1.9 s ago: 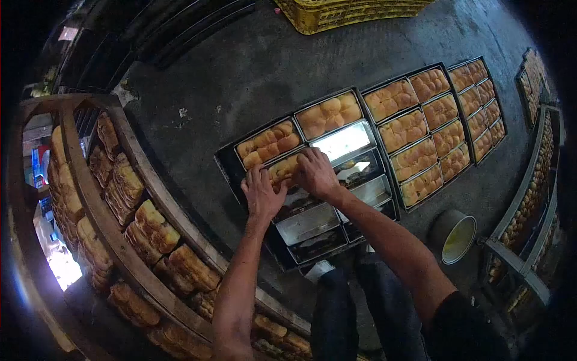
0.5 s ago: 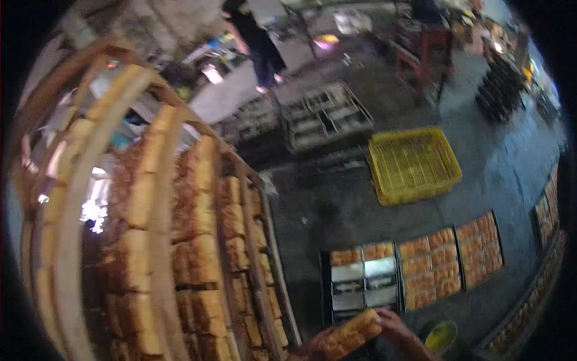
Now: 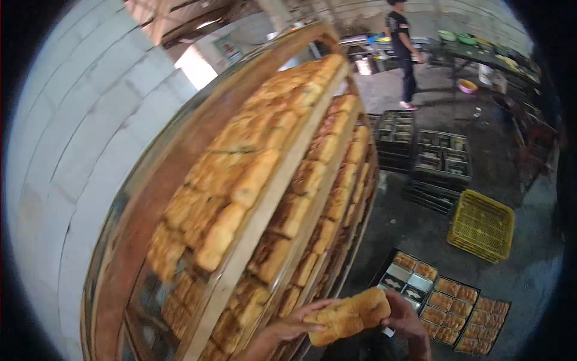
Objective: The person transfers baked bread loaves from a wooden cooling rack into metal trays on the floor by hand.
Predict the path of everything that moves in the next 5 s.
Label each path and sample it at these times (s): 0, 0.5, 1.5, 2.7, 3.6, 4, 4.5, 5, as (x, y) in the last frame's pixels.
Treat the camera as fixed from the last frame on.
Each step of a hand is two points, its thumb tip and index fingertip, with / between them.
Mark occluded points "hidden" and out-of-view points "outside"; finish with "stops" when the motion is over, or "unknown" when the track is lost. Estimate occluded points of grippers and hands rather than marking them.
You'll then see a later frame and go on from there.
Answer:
golden bread loaf: (349, 317) (201, 301) (185, 268) (180, 263) stops
left hand: (325, 328)/(339, 304) (169, 305)/(182, 291) (179, 274)/(172, 263) (324, 301)/(330, 276) (334, 310)/(333, 310) (363, 299)/(361, 295) (400, 263)/(403, 254) (401, 261)/(404, 252)
right hand: (381, 324)/(378, 292) (213, 308)/(219, 282) (323, 331)/(334, 315) (363, 358)/(370, 355) (400, 358)/(401, 357) (400, 314)/(401, 316) (407, 269)/(413, 265) (409, 262)/(413, 258)

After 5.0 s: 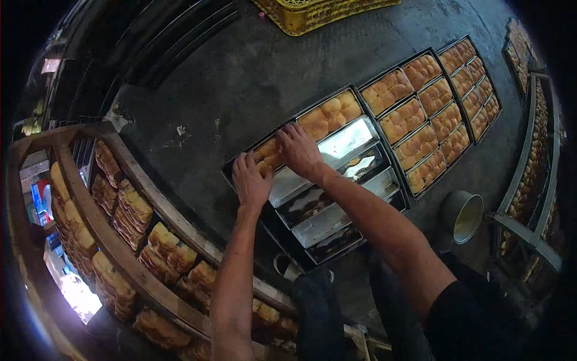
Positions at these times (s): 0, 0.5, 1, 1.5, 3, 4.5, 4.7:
golden bread loaf: (268, 154) (271, 154) (273, 157) (281, 180) hidden hidden hidden
left hand: (269, 169)/(251, 150) (269, 168)/(254, 155) (272, 176)/(259, 157) (274, 205)/(259, 178) unknown
right hand: (282, 150)/(280, 134) (289, 152)/(286, 135) (290, 157)/(284, 134) (307, 183)/(304, 141) unknown

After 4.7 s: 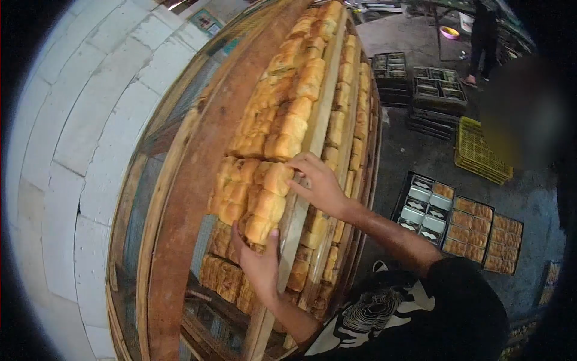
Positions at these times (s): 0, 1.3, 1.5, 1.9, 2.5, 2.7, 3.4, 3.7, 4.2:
left hand: (275, 231)/(235, 223) (436, 211)/(434, 204) (438, 218)/(436, 211) (434, 213)/(431, 206) (438, 193)/(439, 184) (439, 193)/(441, 182) stops
right hand: (290, 183)/(288, 166) (452, 271)/(451, 273) (453, 269)/(453, 271) (448, 240)/(449, 242) (447, 192)/(452, 188) (446, 191)/(451, 187) (444, 192)/(449, 187) (444, 196)/(448, 189) (448, 195)/(453, 190)

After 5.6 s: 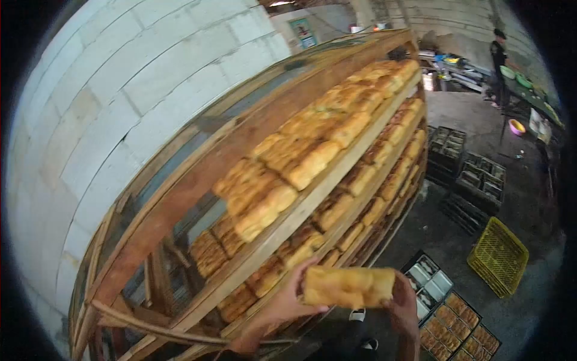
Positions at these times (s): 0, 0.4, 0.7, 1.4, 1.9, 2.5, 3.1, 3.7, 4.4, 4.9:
golden bread loaf: (349, 287) (175, 271) (188, 263) (183, 251) (188, 206) (199, 192) (196, 193) (199, 198) (199, 198) hidden
left hand: (327, 307)/(314, 259) (199, 282)/(185, 253) (209, 280)/(189, 240) (193, 250)/(193, 228) (182, 197)/(179, 190) (194, 191)/(189, 182) (190, 202)/(188, 185) (181, 181)/(178, 171) (292, 320)/(300, 310) (372, 307)/(373, 299)
right hand: (381, 302)/(391, 269) (230, 276)/(232, 243) (227, 261)/(227, 244) (234, 263)/(233, 252) (238, 262)/(237, 252) (238, 266)/(237, 253) (239, 267)/(238, 255) (237, 266)/(236, 252) outside/(378, 360) outside

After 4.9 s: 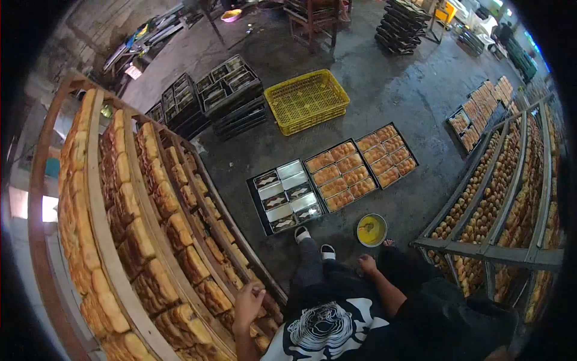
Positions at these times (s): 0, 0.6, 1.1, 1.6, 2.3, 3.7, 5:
golden bread loaf: (339, 200) (339, 200) (339, 200) (339, 198) (339, 200) (342, 202) (305, 207)
left hand: (264, 290)/(257, 284) (277, 238)/(277, 239) (325, 224)/(322, 222) (335, 203)/(332, 196) (335, 203)/(331, 194) (335, 206)/(334, 196) (289, 215)/(290, 212)
right hand: (359, 257)/(360, 255) (354, 244)/(356, 243) (345, 221)/(347, 222) (344, 194)/(348, 192) (344, 191)/(350, 189) (349, 199)/(350, 194) (310, 194)/(308, 194)

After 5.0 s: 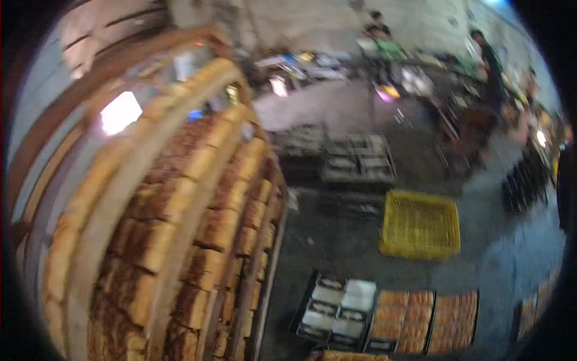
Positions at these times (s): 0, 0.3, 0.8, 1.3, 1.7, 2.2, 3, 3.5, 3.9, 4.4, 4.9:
golden bread loaf: (353, 356) outside hidden hidden hidden hidden hidden hidden hidden hidden (49, 309)
left hand: (331, 357)/(334, 350) outside unknown
right hand: (372, 352)/(368, 347) outside unknown

